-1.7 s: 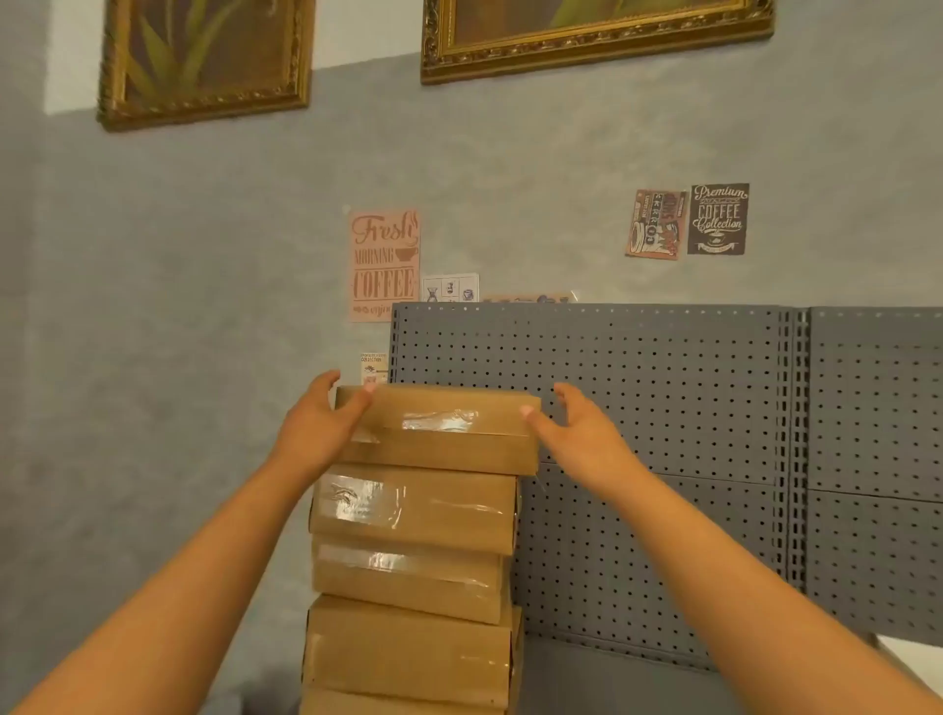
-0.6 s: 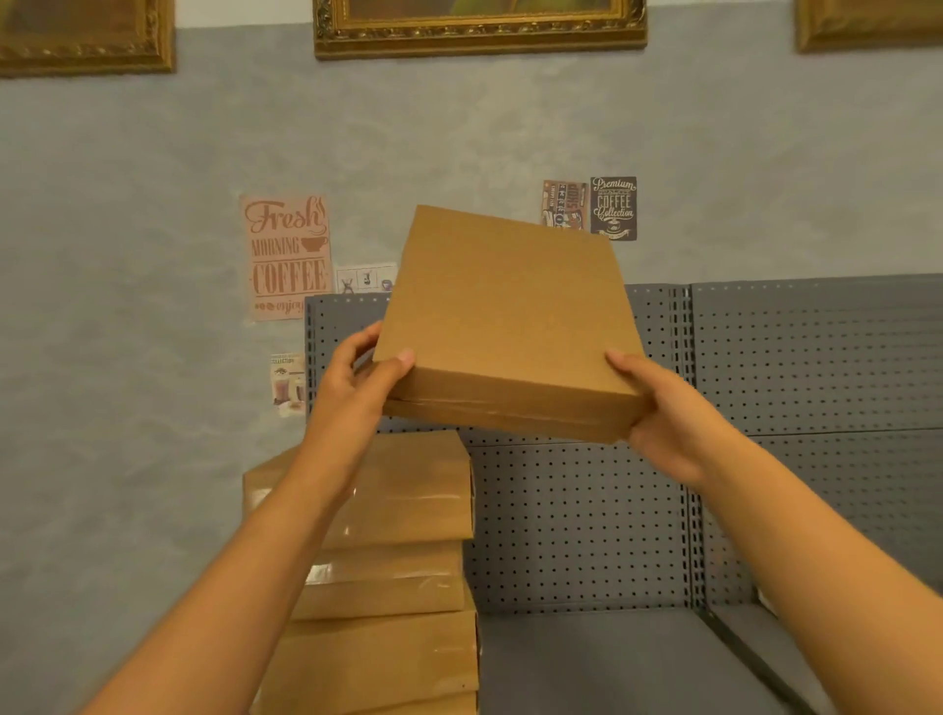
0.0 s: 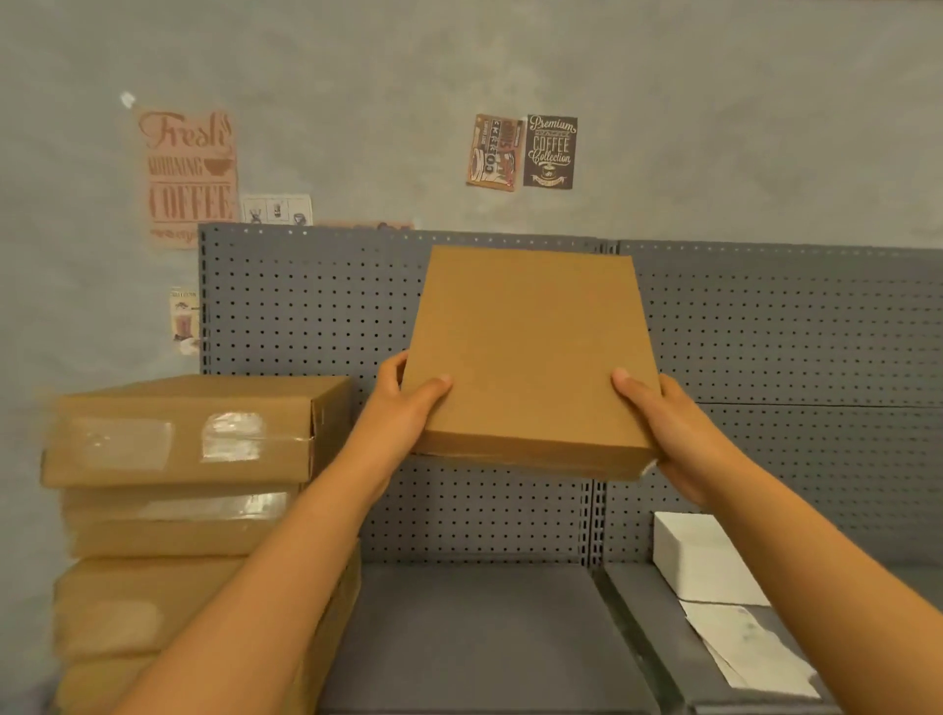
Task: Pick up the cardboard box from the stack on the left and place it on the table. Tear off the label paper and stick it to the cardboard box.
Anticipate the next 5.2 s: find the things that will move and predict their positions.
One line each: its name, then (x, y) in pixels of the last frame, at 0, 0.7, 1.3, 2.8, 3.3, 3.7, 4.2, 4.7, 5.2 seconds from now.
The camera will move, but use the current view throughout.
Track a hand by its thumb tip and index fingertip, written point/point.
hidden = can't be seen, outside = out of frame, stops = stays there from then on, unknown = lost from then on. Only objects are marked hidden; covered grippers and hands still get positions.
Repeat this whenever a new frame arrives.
brown cardboard box: (530, 361) (529, 603) (517, 610) (569, 594) stops
white shipping label: (741, 637) (741, 637) (741, 637) (751, 638) (747, 603) (749, 579) (744, 574) (726, 561) (684, 543)
left hand: (448, 368)/(414, 349) (472, 579)/(439, 572) (465, 587)/(440, 590) (717, 619)/(700, 612) (724, 598)/(703, 601) (723, 576)/(715, 589) (694, 540)/(690, 545) (693, 538)/(694, 537) (684, 526)/(685, 527)
right hand: (614, 369)/(620, 373) (586, 584)/(601, 588) (573, 590)/(590, 592) (761, 664)/(769, 638) (766, 600)/(769, 604) (762, 565)/(755, 561) (734, 537)/(731, 544) (705, 527)/(709, 541) (696, 532)/(692, 535)

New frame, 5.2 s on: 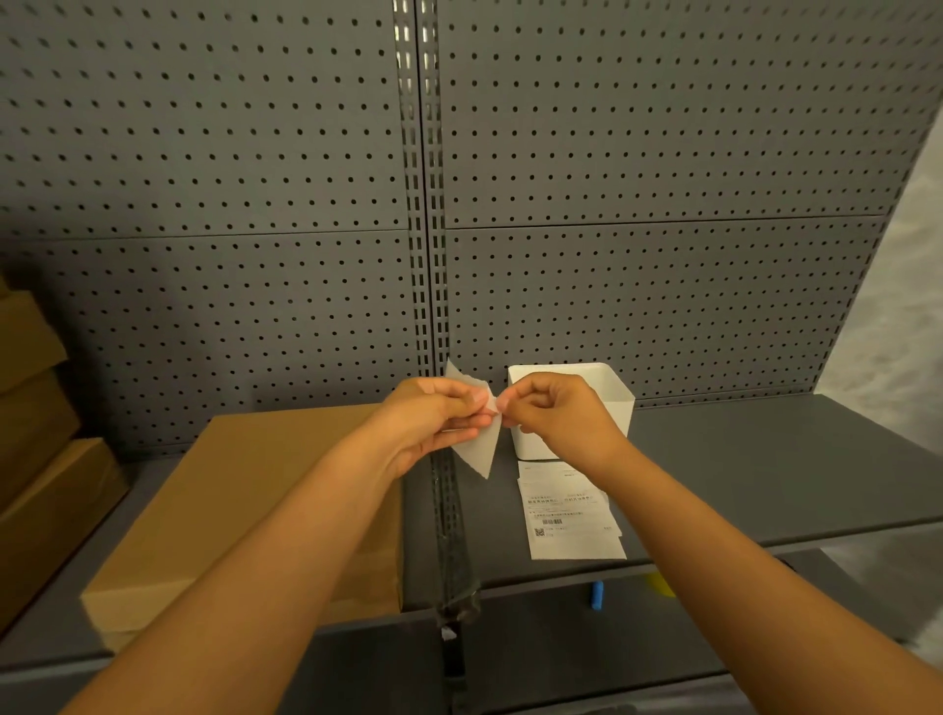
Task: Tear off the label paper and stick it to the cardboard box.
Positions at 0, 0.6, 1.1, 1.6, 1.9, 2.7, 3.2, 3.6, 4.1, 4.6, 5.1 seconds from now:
white shipping label: (477, 420) (491, 396) (500, 396) (544, 401) (556, 421) (583, 438) (583, 428) (572, 422) (561, 394) (521, 389) (389, 398)
white label backing paper: hidden (456, 391) (425, 402) (404, 393) (401, 397) (540, 349) hidden hidden hidden hidden hidden
left hand: (488, 396)/(492, 396) (428, 392)/(438, 398) (364, 397)/(374, 400) (337, 387)/(349, 386) (375, 366)/(380, 370) (529, 321)/(532, 326) (552, 362)/(556, 368) (585, 412)/(569, 398) (525, 381)/(523, 380) (477, 376)/(477, 376) (343, 389)/(345, 388)
right hand: (502, 402)/(497, 406) (527, 381)/(520, 391) (561, 396)/(551, 401) (597, 394)/(587, 398) (579, 380)/(572, 386) (612, 405)/(604, 410) (612, 395)/(604, 400) (597, 380)/(590, 385) (587, 376)/(595, 381) (557, 386)/(562, 399) (432, 397)/(445, 396)

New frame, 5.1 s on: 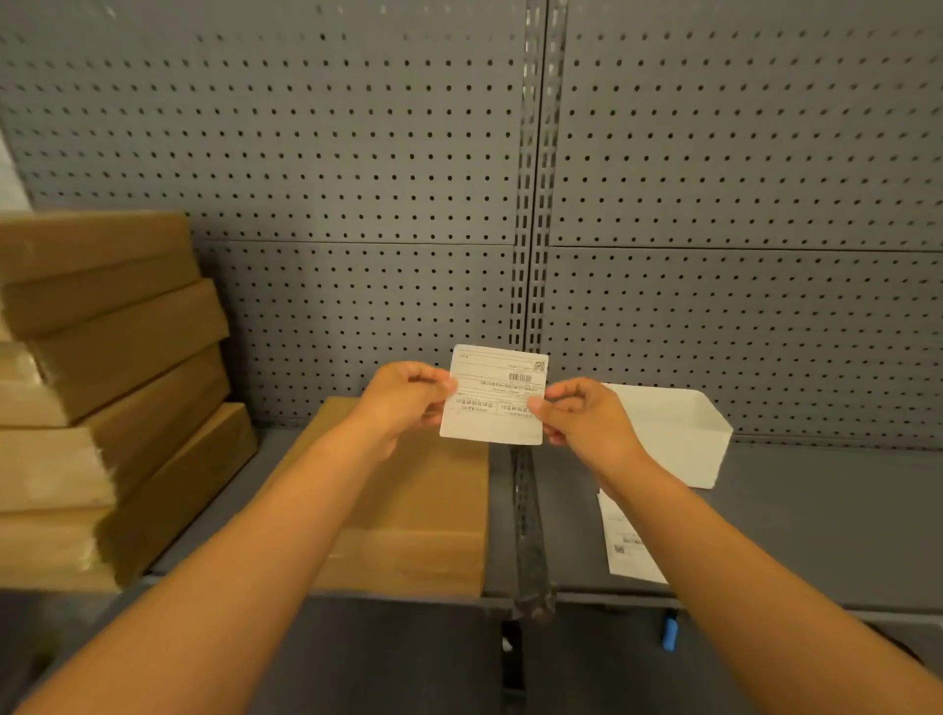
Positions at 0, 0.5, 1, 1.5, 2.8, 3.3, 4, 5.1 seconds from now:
white shipping label: (495, 395) (403, 402) (385, 432) (385, 440) stops
left hand: (452, 383)/(453, 383) (361, 391)/(358, 387) (345, 423)/(337, 412) (356, 431)/(339, 419) (366, 437)/(370, 417) (345, 445)/(353, 417) (354, 463)/(367, 431) (358, 439)/(370, 418)
right hand: (531, 400)/(543, 400) (438, 396)/(438, 413) (419, 428)/(430, 436) (422, 435)/(427, 442) (398, 443)/(405, 421) (410, 451)/(424, 424) (391, 469)/(401, 436) (378, 451)/(387, 423)

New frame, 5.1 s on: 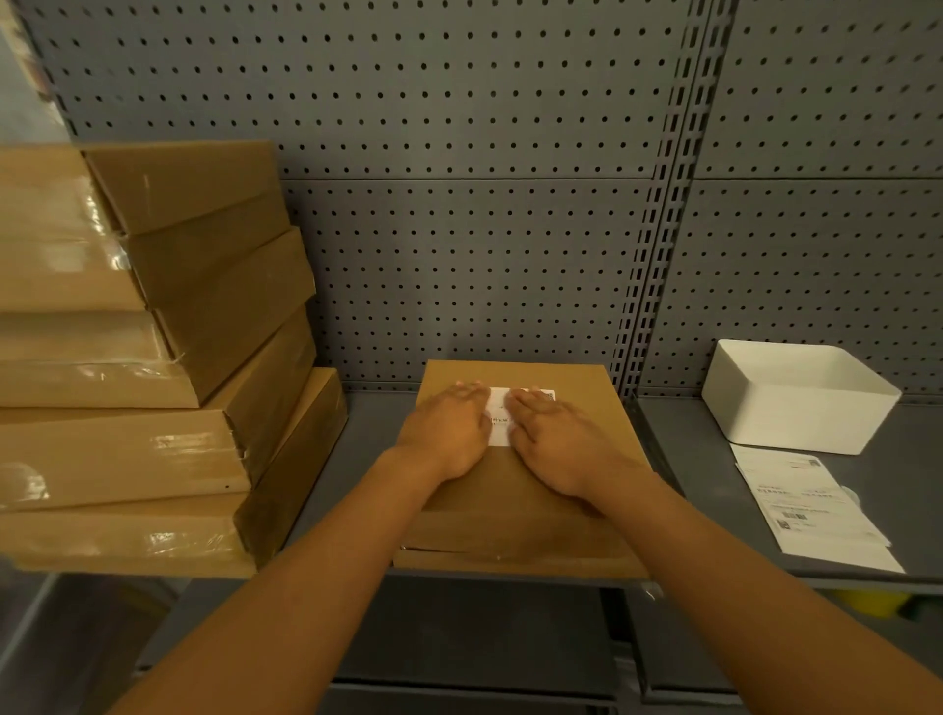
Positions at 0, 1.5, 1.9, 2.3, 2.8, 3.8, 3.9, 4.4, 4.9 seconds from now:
brown cardboard box: (516, 466) (516, 466) (516, 466) (516, 466) (522, 464) (669, 311) (724, 302) (919, 301) outside
white shipping label: (508, 416) (516, 418) (516, 418) (516, 418) (515, 415) (673, 274) (727, 264) (925, 269) outside
left hand: (487, 410)/(488, 384) (467, 419)/(470, 390) (492, 437)/(495, 402) (456, 425)/(439, 394) (442, 415)/(433, 422) (586, 279)/(545, 231) (650, 270)/(605, 222) (940, 272)/(865, 227) outside
right hand: (511, 423)/(509, 390) (563, 427)/(565, 392) (545, 442)/(544, 401) (607, 435)/(616, 399) (601, 426)/(611, 418) (841, 318)/(843, 293) (914, 309)/(907, 286) outside outside

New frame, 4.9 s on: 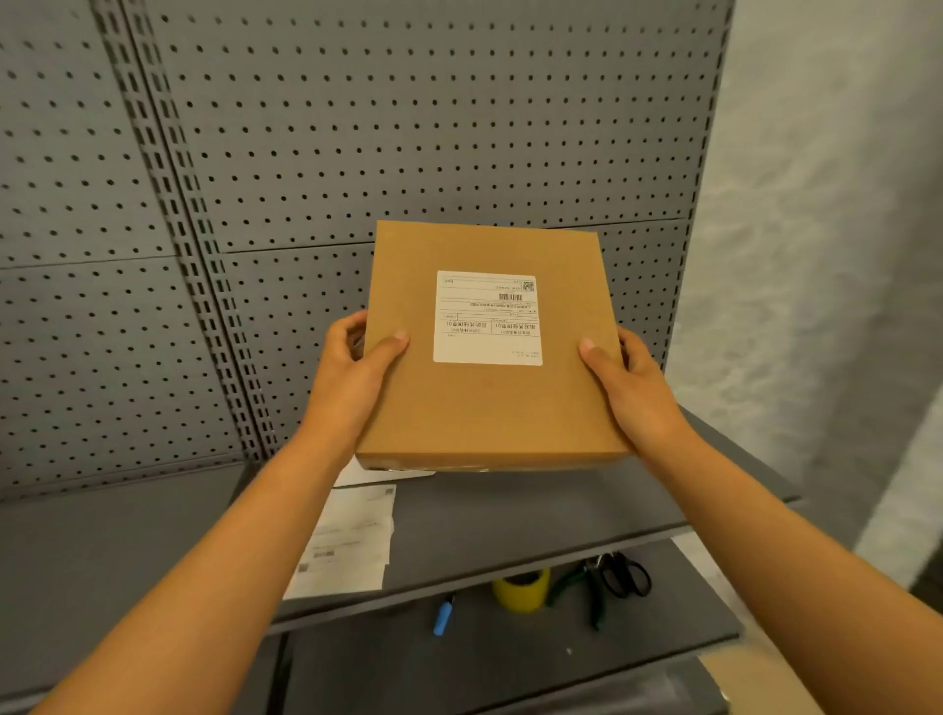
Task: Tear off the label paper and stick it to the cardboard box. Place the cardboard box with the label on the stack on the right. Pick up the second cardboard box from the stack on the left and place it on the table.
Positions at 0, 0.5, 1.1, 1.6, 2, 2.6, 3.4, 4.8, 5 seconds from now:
brown cardboard box: (494, 348) (607, 385) (613, 430) (603, 438) (601, 435) (582, 411) stops
white shipping label: (488, 318) (608, 357) (612, 392) (599, 398) (599, 395) (606, 385) stops
left hand: (401, 326)/(371, 308) (564, 369)/(528, 355) (583, 399)/(557, 402) (575, 401)/(554, 409) (572, 396)/(533, 395) (543, 401)/(515, 377) (123, 447)/(107, 386) unknown
right hand: (586, 337)/(598, 322) (707, 362)/(707, 354) (701, 380)/(696, 388) (684, 381)/(679, 392) (684, 378)/(688, 367) (596, 381)/(571, 351) (240, 411)/(230, 362) outside outside

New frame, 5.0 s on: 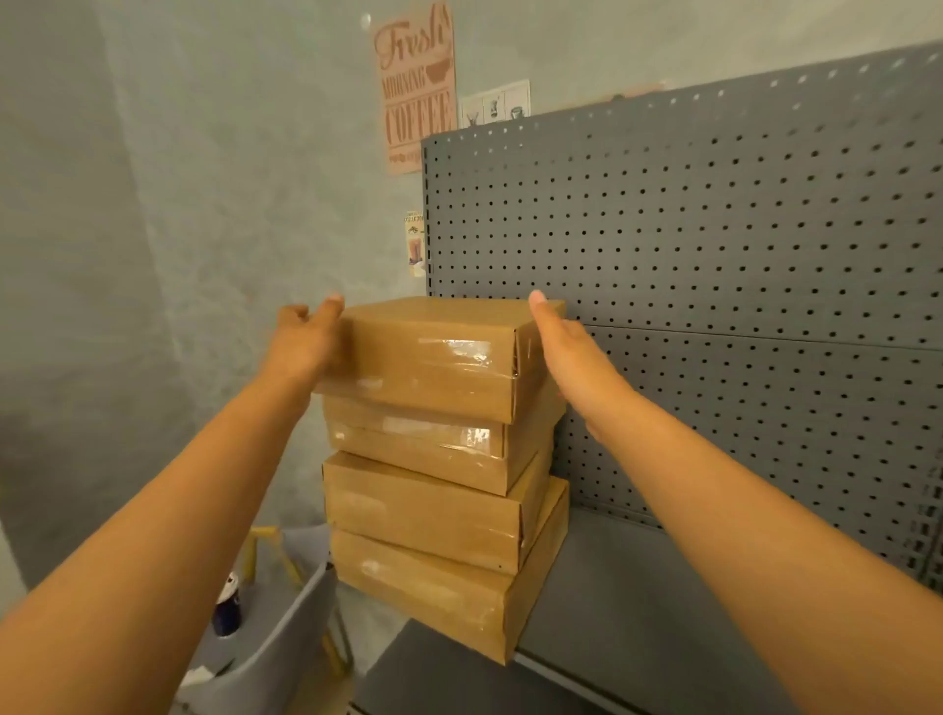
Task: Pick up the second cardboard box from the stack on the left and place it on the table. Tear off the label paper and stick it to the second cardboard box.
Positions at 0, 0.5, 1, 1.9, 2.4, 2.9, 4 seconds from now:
brown cardboard box: (438, 354) (462, 336) (662, 294) (825, 607) (807, 647) (803, 644) (783, 630)
left hand: (335, 291)/(306, 306) (362, 303)/(340, 321) (540, 304)/(531, 272) (732, 554)/(677, 521) (738, 579)/(672, 535) (732, 575)/(681, 530) outside
right hand: (533, 291)/(549, 315) (556, 320)/(559, 320) (806, 304)/(838, 273) outside (938, 651)/outside (930, 633)/outside outside

